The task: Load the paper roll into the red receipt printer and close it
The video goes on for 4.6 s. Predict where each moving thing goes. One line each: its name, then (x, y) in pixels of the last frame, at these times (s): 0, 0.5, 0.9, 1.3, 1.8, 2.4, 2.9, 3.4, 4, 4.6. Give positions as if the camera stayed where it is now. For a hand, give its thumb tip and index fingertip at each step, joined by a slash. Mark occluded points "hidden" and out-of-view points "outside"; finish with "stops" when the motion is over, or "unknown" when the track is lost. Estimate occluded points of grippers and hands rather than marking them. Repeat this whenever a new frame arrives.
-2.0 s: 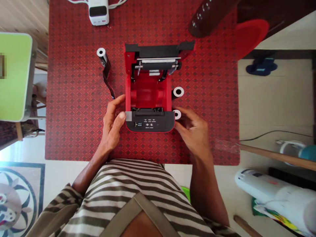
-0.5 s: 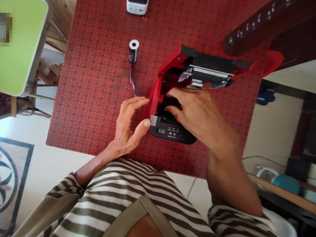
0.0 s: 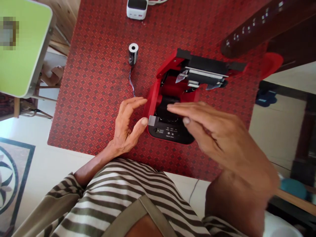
red receipt printer with black hinged lid: (179, 95) (176, 96) (177, 104) (177, 106) (178, 107) (181, 96) stops
black paper roll with white ends: (168, 105) (168, 105) (168, 105) (168, 105) (168, 105) (168, 105) (168, 105) (168, 105) (164, 104) (221, 115)
left hand: (146, 123)/(149, 102) (175, 44)/(166, 59) (171, 94)/(160, 80) (159, 109)/(154, 87) (161, 109)/(156, 87) (154, 120)/(153, 97) (153, 118)/(151, 97) (154, 120)/(150, 97) (155, 121)/(151, 98) (152, 121)/(149, 96)
right hand: (182, 118)/(163, 109) (179, 123)/(165, 125) (177, 131)/(163, 123) (177, 132)/(171, 118) (176, 132)/(189, 109) (180, 146)/(191, 127) (179, 144)/(191, 126) (203, 139)/(211, 123) (161, 101)/(160, 103) (203, 117)/(207, 108)

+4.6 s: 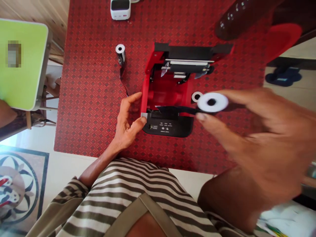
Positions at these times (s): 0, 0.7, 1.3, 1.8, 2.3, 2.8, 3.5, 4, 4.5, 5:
red receipt printer with black hinged lid: (171, 92) (171, 92) (171, 92) (171, 92) (171, 92) (171, 92) (171, 92) (171, 92) (171, 92) (168, 99)
black paper roll with white ends: (211, 104) (190, 125) (193, 126) (193, 126) hidden hidden hidden hidden hidden hidden
black paper roll with crinkled tail: (197, 97) (197, 97) (197, 97) (306, 109) (194, 122) (176, 103) (161, 100) (162, 99) stops
right hand: (195, 109)/(198, 99) (179, 129)/(181, 119) (184, 106)/(193, 91) (270, 129)/(254, 92) (173, 141)/(179, 105) (173, 109)/(168, 99) (165, 101)/(160, 106) (168, 98)/(153, 100) (173, 118)/(155, 117) (174, 123)/(157, 123)

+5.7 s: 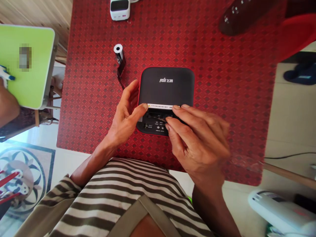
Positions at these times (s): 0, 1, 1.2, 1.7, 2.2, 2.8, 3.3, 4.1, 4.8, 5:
red receipt printer with black hinged lid: (165, 99) (166, 101) (166, 101) (165, 93) (166, 89) stops
black paper roll with crinkled tail: (160, 98) (160, 98) (160, 98) (160, 98) (160, 98) (156, 95) (156, 97) (236, 79) (197, 97) (197, 97)
left hand: (146, 106)/(140, 80) (142, 117)/(140, 90) (142, 118)/(140, 90) (143, 114)/(140, 90) (143, 118)/(140, 93) (144, 119)/(141, 92) (144, 119)/(141, 93) (140, 119)/(137, 91) stops
right hand: (171, 125)/(161, 120) (179, 131)/(202, 113) (180, 131)/(199, 112) (178, 132)/(202, 112) (164, 97)/(156, 99) (158, 93)/(152, 91) (163, 100)/(158, 99) (222, 80)/(232, 84) (191, 112)/(199, 101) (186, 130)/(192, 118)

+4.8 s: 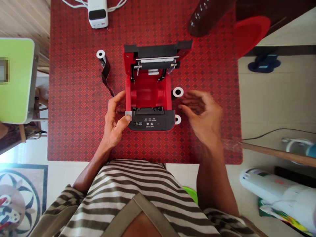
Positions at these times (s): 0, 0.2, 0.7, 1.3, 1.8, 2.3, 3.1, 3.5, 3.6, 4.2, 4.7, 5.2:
red receipt printer with black hinged lid: (151, 91) (151, 91) (151, 91) (151, 91) (151, 91) (151, 91) (151, 91) (152, 97) (153, 99) stops
black paper roll with white ends: (178, 120) (178, 120) (208, 114) (151, 100) (151, 99) (146, 100) stops
left hand: (129, 119)/(126, 93) (129, 119)/(126, 93) (130, 119)/(125, 92) (133, 120)/(128, 94) (134, 121)/(129, 94) (134, 120)/(129, 94) (119, 49)/(126, 53) (134, 89)/(129, 78) (135, 98)/(126, 80) (136, 103)/(131, 85) (132, 112)/(128, 92) (132, 116)/(128, 95)
right hand: (176, 107)/(182, 97) (175, 125)/(178, 113) (189, 120)/(193, 110) (156, 103)/(143, 99) (149, 100)/(143, 101) (151, 100)/(138, 101) (156, 111)/(149, 115) (161, 114)/(150, 116) (161, 115)/(150, 115) (159, 116)/(153, 103) (165, 127)/(184, 103) (161, 132)/(174, 111)

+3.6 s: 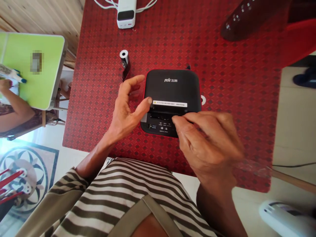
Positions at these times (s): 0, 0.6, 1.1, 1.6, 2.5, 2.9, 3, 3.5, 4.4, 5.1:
red receipt printer with black hinged lid: (171, 102) (170, 103) (170, 103) (170, 103) (169, 100) (169, 92) stops
black paper roll with white ends: (163, 105) (163, 105) (163, 105) (163, 105) (163, 105) (163, 105) (163, 105) (165, 100) (195, 122) (192, 123)
left hand: (153, 99)/(146, 80) (153, 104)/(150, 86) (147, 112)/(146, 92) (147, 117)/(145, 95) (146, 115)/(143, 96) (145, 118)/(143, 97) (146, 118)/(144, 97) (146, 119)/(145, 97) (142, 119)/(142, 95) (143, 119)/(142, 95)
right hand: (178, 121)/(166, 118) (175, 121)/(172, 107) (180, 133)/(208, 112) (174, 138)/(193, 119) (172, 138)/(200, 117) (178, 105)/(165, 102) (167, 103)/(158, 103) (163, 102)/(160, 102) (183, 125)/(188, 117) (187, 108)/(198, 99)

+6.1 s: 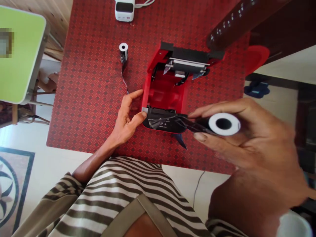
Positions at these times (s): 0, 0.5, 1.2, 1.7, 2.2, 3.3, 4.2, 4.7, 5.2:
red receipt printer with black hinged lid: (169, 91) (169, 91) (169, 91) (169, 91) (169, 91) (169, 99) stops
black paper roll with crinkled tail: (222, 125) (166, 98) (159, 96) (160, 96) (160, 97) hidden hidden hidden hidden
left hand: (146, 113)/(143, 92) (148, 114)/(145, 94) (147, 114)/(146, 93) (147, 114)/(145, 94) (147, 114)/(144, 94) (155, 100)/(149, 80) (150, 105)/(148, 87) (147, 112)/(146, 89) (147, 112)/(145, 89)
right hand: (185, 132)/(199, 118) (172, 108)/(165, 97) (167, 98)/(159, 100) (164, 98)/(156, 102) (169, 109)/(150, 103) (169, 125)/(160, 108) (159, 125)/(164, 106) (190, 128)/(193, 108) (186, 127)/(195, 108)

